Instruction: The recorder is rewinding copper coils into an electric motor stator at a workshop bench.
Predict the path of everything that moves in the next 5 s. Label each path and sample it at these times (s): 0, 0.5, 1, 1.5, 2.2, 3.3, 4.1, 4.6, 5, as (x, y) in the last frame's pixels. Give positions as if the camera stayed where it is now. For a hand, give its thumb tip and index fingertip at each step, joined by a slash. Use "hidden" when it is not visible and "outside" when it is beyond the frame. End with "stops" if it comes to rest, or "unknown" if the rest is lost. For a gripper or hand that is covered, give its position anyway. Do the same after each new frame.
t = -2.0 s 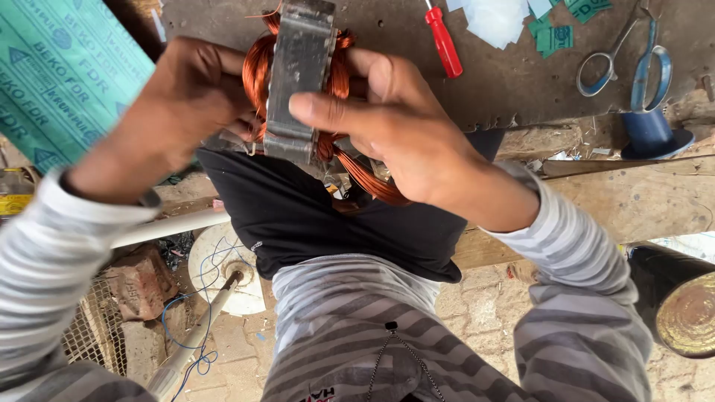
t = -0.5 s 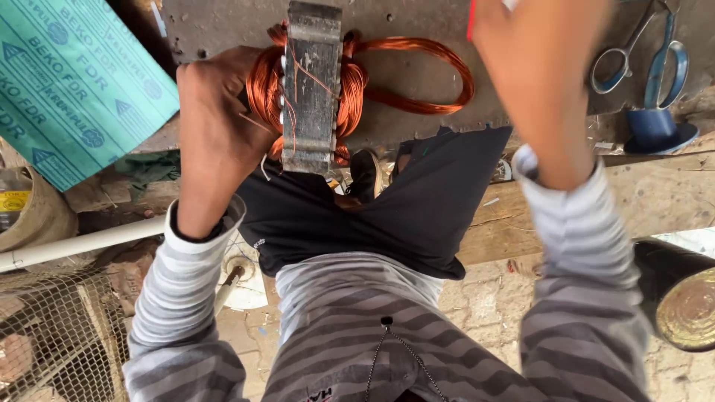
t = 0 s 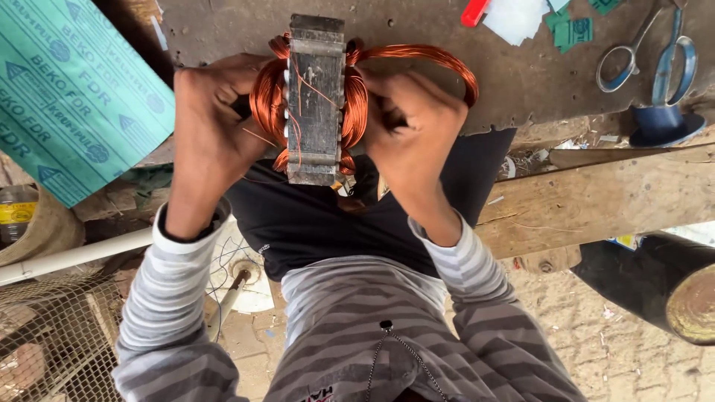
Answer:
loop of copper wire: (422, 76) (430, 79) (423, 76) (412, 81) (368, 77) hidden hidden hidden hidden
left hand: (286, 100)/(286, 87) (292, 99)/(290, 87) (298, 100)/(290, 83) (284, 88)/(273, 79) (277, 125)/(267, 128) (253, 118)/(251, 129) (280, 105)/(279, 80) (265, 117)/(272, 90) (270, 111)/(277, 83)
right hand: (372, 88)/(362, 66) (382, 129)/(378, 125) (438, 106)/(423, 50) (430, 106)/(453, 74) (373, 134)/(372, 119) (384, 97)/(382, 103) (381, 103)/(376, 102) (368, 113)/(364, 103) (374, 120)/(374, 112)

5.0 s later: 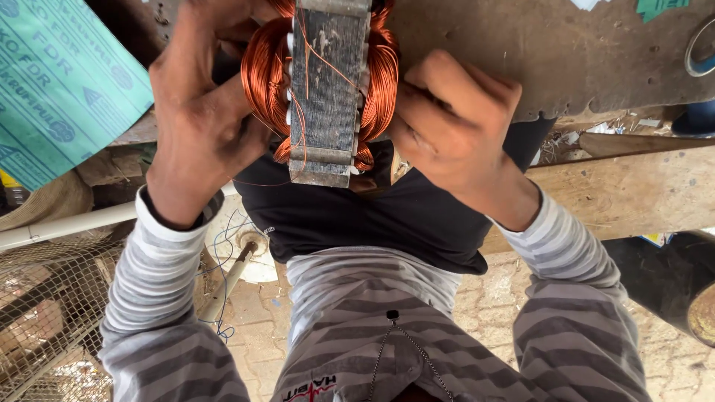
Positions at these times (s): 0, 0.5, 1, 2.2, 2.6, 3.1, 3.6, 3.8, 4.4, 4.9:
motor stator with copper windings: (327, 89) (317, 86) (320, 85) (306, 61) (311, 68) (321, 65) (340, 70) (343, 72) stops
small white insulation paper strip: hidden hidden hidden (577, 23) (558, 73) (556, 112) (432, 133) hidden hidden hidden
small white insulation paper strip: hidden hidden hidden (558, 29) (568, 44) stops
small white insulation paper strip: hidden hidden hidden (574, 33) (547, 65) (555, 65) stops
left hand: (277, 86)/(286, 55) (278, 86)/(273, 63) (289, 98)/(283, 72) (337, 140)/(310, 66) (333, 150)/(316, 68) (324, 145)/(310, 64) (325, 162)/(295, 88) (333, 175)/(307, 72) (334, 174)/(311, 74) (343, 171)/(317, 64)
right hand: (394, 104)/(395, 95) (385, 86)/(380, 83) (391, 94)/(386, 86) (529, 119)/(572, 37) (519, 129)/(536, 78) (565, 112)/(562, 99) (456, 124)/(449, 116) (395, 105)/(399, 104) (393, 98)/(400, 100) (393, 98)/(399, 103)

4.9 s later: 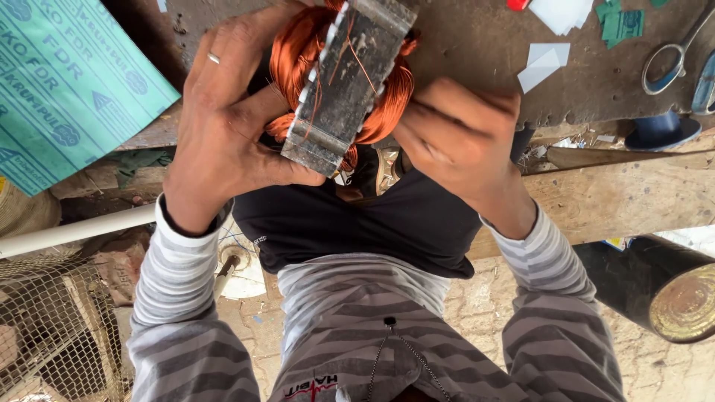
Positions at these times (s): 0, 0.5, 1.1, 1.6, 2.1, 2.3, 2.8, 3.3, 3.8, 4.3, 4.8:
motor stator with copper windings: (349, 83) (347, 78) (333, 77) (307, 72) (316, 63) (360, 73) (362, 69) (366, 62) (367, 67) (373, 65) (372, 74)
left hand: (344, 174)/(323, 72) (359, 178)/(264, 62) (341, 139)/(256, 48) (309, 138)/(222, 40) (315, 112)/(248, 15) (394, 38)/(358, 18) (400, 66)/(351, 3) (421, 64)/(362, 16) (426, 75)/(376, 11) (433, 75)/(400, 9) (386, 50)/outside
right hand: (392, 106)/(398, 110) (395, 111)/(397, 109) (381, 127)/(381, 122) (359, 113)/(355, 109) (383, 105)/(360, 90) (375, 157)/(390, 114) (361, 211)/(353, 132) (336, 160)/(351, 119) (383, 122)/(382, 122) (369, 122)/(379, 127) (475, 175)/(483, 157)

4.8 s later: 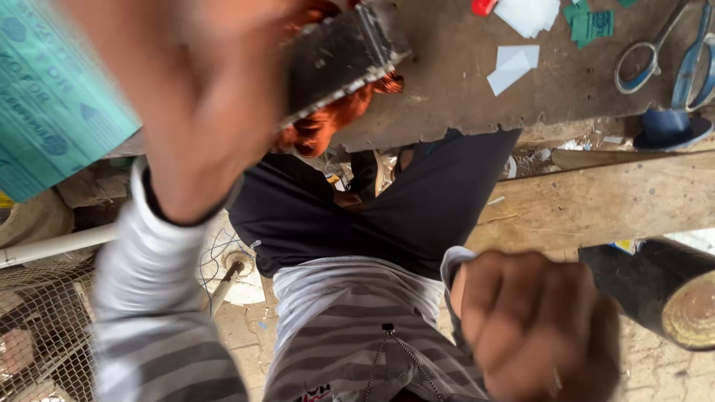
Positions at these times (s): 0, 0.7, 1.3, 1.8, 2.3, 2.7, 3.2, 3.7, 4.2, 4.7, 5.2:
motor stator with copper windings: (330, 69) (333, 75) (342, 76) (341, 74) (345, 68) (337, 73) (334, 68) (332, 73) (325, 70) (333, 82) (324, 86)
left hand: (338, 45)/outside (333, 167)/outside (315, 142)/(303, 55) (277, 149)/(273, 77) (312, 93)/(313, 65) (302, 74)/(306, 48) (309, 74)/(307, 44) (277, 59)/(301, 25) (246, 70)/(279, 51) (271, 80)/(286, 62) (255, 86)/(277, 64)
right hand: (446, 165)/(454, 148) (296, 255)/(303, 213) (409, 104)/(402, 102) (408, 103)/(412, 91) (397, 86)/(401, 89) (405, 88)/(405, 93) (398, 83)/(404, 87) (397, 85)/(403, 95) (397, 96)/(398, 98) (405, 98)/(410, 103) (390, 98)/(393, 97)

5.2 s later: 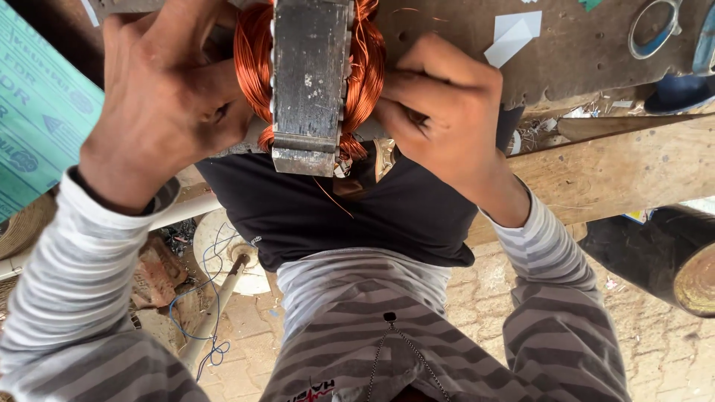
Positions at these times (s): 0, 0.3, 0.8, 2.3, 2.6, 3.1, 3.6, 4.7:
motor stator with copper windings: (311, 80) (320, 81) (319, 81) (345, 77) (345, 66) (353, 67) (357, 70) (346, 71)
left hand: (240, 85)/(261, 60) (249, 82)/(262, 61) (266, 89)/(270, 69) (317, 169)/(307, 74) (319, 164)/(296, 61) (319, 162)/(304, 65) (325, 169)/(303, 71) (354, 135)/(226, 25)
right hand: (383, 88)/(385, 88) (392, 94)/(397, 96) (382, 87)/(386, 85) (405, 148)/(414, 130) (424, 146)/(433, 133) (394, 105)/(397, 108) (393, 98)/(395, 107) (374, 109)/(381, 113)

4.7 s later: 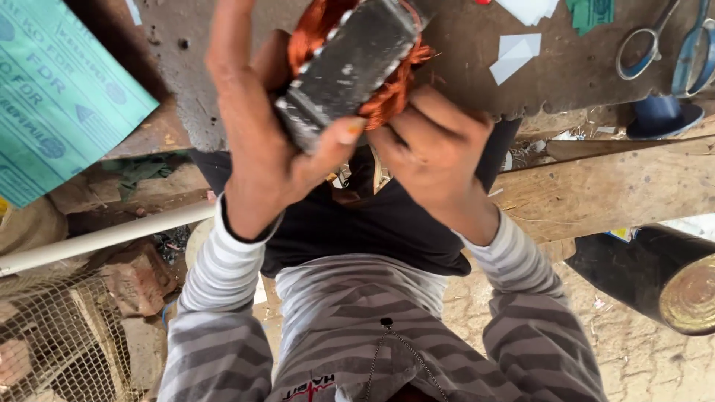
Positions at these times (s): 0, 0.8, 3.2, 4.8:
motor stator with copper windings: (352, 69) (333, 57) (312, 41) hidden
left hand: (357, 131)/(242, 18) (364, 37)/(336, 9) unknown
right hand: (375, 109)/(383, 112) (345, 153)/(348, 119) (307, 126)/(305, 114) (307, 119)/(289, 110)

